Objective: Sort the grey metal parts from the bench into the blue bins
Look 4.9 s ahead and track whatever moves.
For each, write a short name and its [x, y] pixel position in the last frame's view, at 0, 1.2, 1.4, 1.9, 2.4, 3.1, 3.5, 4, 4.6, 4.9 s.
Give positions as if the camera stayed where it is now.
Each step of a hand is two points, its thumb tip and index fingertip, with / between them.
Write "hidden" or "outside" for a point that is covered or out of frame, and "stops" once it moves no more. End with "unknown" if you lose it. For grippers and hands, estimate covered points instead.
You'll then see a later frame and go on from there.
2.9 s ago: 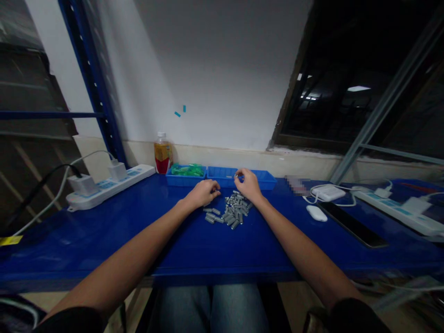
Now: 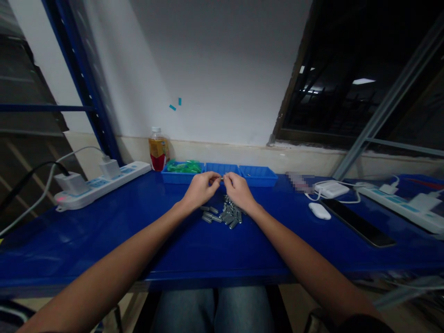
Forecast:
small grey metal part: [222, 179] [247, 170] hidden hidden hidden hidden hidden hidden hidden hidden
small grey metal part: hidden [218, 190] [221, 181] [220, 178] [219, 180] [251, 173] hidden hidden hidden hidden
small grey metal part: hidden hidden hidden hidden hidden [220, 197] [216, 183] [220, 180] [249, 170] hidden
left hand: [219, 181]/[222, 181] [216, 195]/[223, 192] [220, 182]/[222, 180] [221, 181]/[222, 177] [218, 178]/[220, 183] [218, 199]/[221, 200] [218, 184]/[216, 180] [220, 184]/[220, 183] [223, 200]/[228, 199] [221, 195]/[223, 194]
right hand: [224, 177]/[222, 182] [247, 172]/[245, 169] [225, 181]/[224, 178] [223, 179]/[222, 184] [220, 183]/[218, 181] [252, 171]/[254, 175] [220, 188]/[218, 185] [222, 181]/[221, 183] [247, 170]/[247, 174] [247, 170]/[249, 173]

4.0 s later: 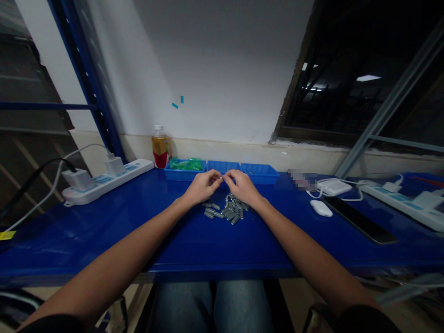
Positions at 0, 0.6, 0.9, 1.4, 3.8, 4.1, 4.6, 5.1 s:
small grey metal part: [222, 178] [251, 168] hidden hidden hidden hidden hidden hidden
grey metal cylinder: hidden hidden hidden hidden hidden [214, 191] [215, 184] [214, 177]
left hand: [222, 181]/[222, 181] [225, 197]/[230, 196] [223, 192]/[225, 191] [220, 182]/[216, 173] [214, 190]/[223, 189] [213, 193]/[216, 192] [211, 184]/[210, 188] [214, 176]/[213, 183]
right hand: [224, 178]/[223, 180] [248, 168]/[249, 172] [249, 168]/[251, 171] [222, 186]/[218, 182] unknown

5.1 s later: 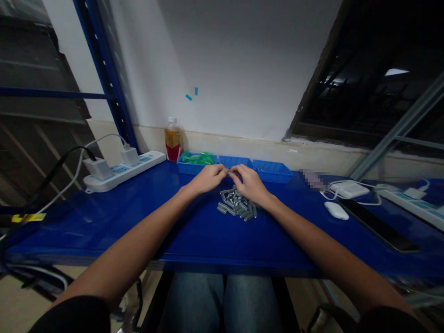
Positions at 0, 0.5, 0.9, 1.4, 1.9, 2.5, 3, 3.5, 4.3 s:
grey metal cylinder: [228, 172] [233, 173] [247, 166] hidden hidden hidden hidden hidden hidden
grey metal cylinder: hidden hidden hidden [219, 186] [233, 178] [231, 177] [235, 177] stops
left hand: [228, 171]/[226, 178] [230, 173]/[231, 175] [228, 189]/[225, 187] [219, 187]/[218, 186] [230, 178]/[231, 178] [233, 181]/[233, 180] [233, 177]/[229, 185] [235, 177]/[235, 177] [236, 178]/[236, 175]
right hand: [232, 176]/[230, 175] [233, 179]/[233, 175] [248, 167]/[249, 167] [248, 172]/[250, 170] [236, 184]/[235, 177] [234, 179]/[234, 184] [234, 180]/[236, 184] [237, 176]/[238, 182] [237, 175]/[239, 183]

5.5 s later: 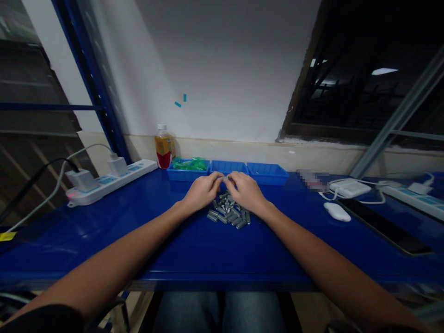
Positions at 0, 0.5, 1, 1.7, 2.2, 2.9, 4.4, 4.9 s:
left hand: [222, 179]/[225, 180] [222, 178]/[222, 187] [224, 180]/[225, 181] [224, 179]/[222, 187] [225, 180]/[221, 190] [225, 180]/[225, 178] [222, 195]/[220, 195] [221, 193]/[220, 193]
right hand: [226, 181]/[227, 184] [226, 180]/[225, 179] [227, 178]/[227, 181] [226, 178]/[223, 174] [229, 177]/[224, 175] [229, 177]/[229, 182] unknown

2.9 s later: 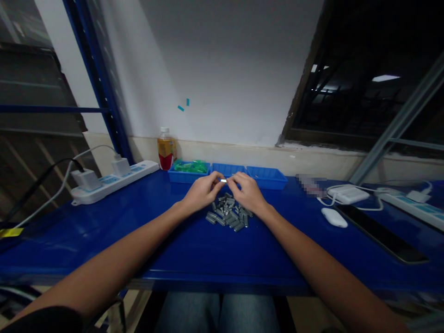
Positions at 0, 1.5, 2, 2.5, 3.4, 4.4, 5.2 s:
grey metal cylinder: hidden hidden [220, 195] [227, 183] [229, 184] [228, 183] [244, 175]
left hand: [224, 184]/[224, 182] [221, 198]/[219, 198] [220, 196]/[219, 197] [224, 183]/[225, 184] [225, 184]/[227, 186] [227, 188]/[228, 183] [223, 196]/[225, 195]

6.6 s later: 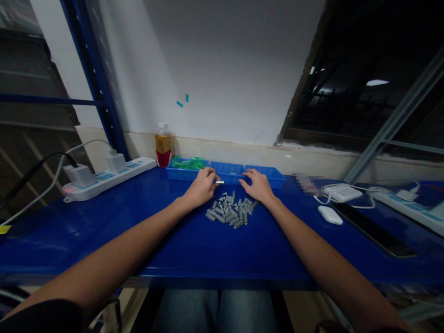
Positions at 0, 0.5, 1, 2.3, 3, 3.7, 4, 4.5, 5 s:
grey metal cylinder: [220, 182] [212, 181] [213, 184] [228, 181] [245, 173] hidden hidden hidden hidden
small grey metal part: hidden hidden hidden hidden hidden [224, 181] [226, 182] [256, 170] hidden
left hand: [217, 183]/[219, 182] [211, 181]/[210, 180] [210, 183]/[211, 182] [226, 185]/[230, 180] [223, 195]/[227, 193] [224, 184]/[227, 182] [227, 180]/[227, 185] [222, 198]/[222, 195] [220, 198]/[221, 198]
right hand: [241, 180]/[241, 176] [242, 181]/[242, 176] [242, 182]/[242, 178] [229, 183]/[230, 188] [243, 175]/[245, 175] [243, 178]/[243, 175] [229, 187]/[228, 182] [254, 173]/[255, 175] [248, 175]/[249, 177]

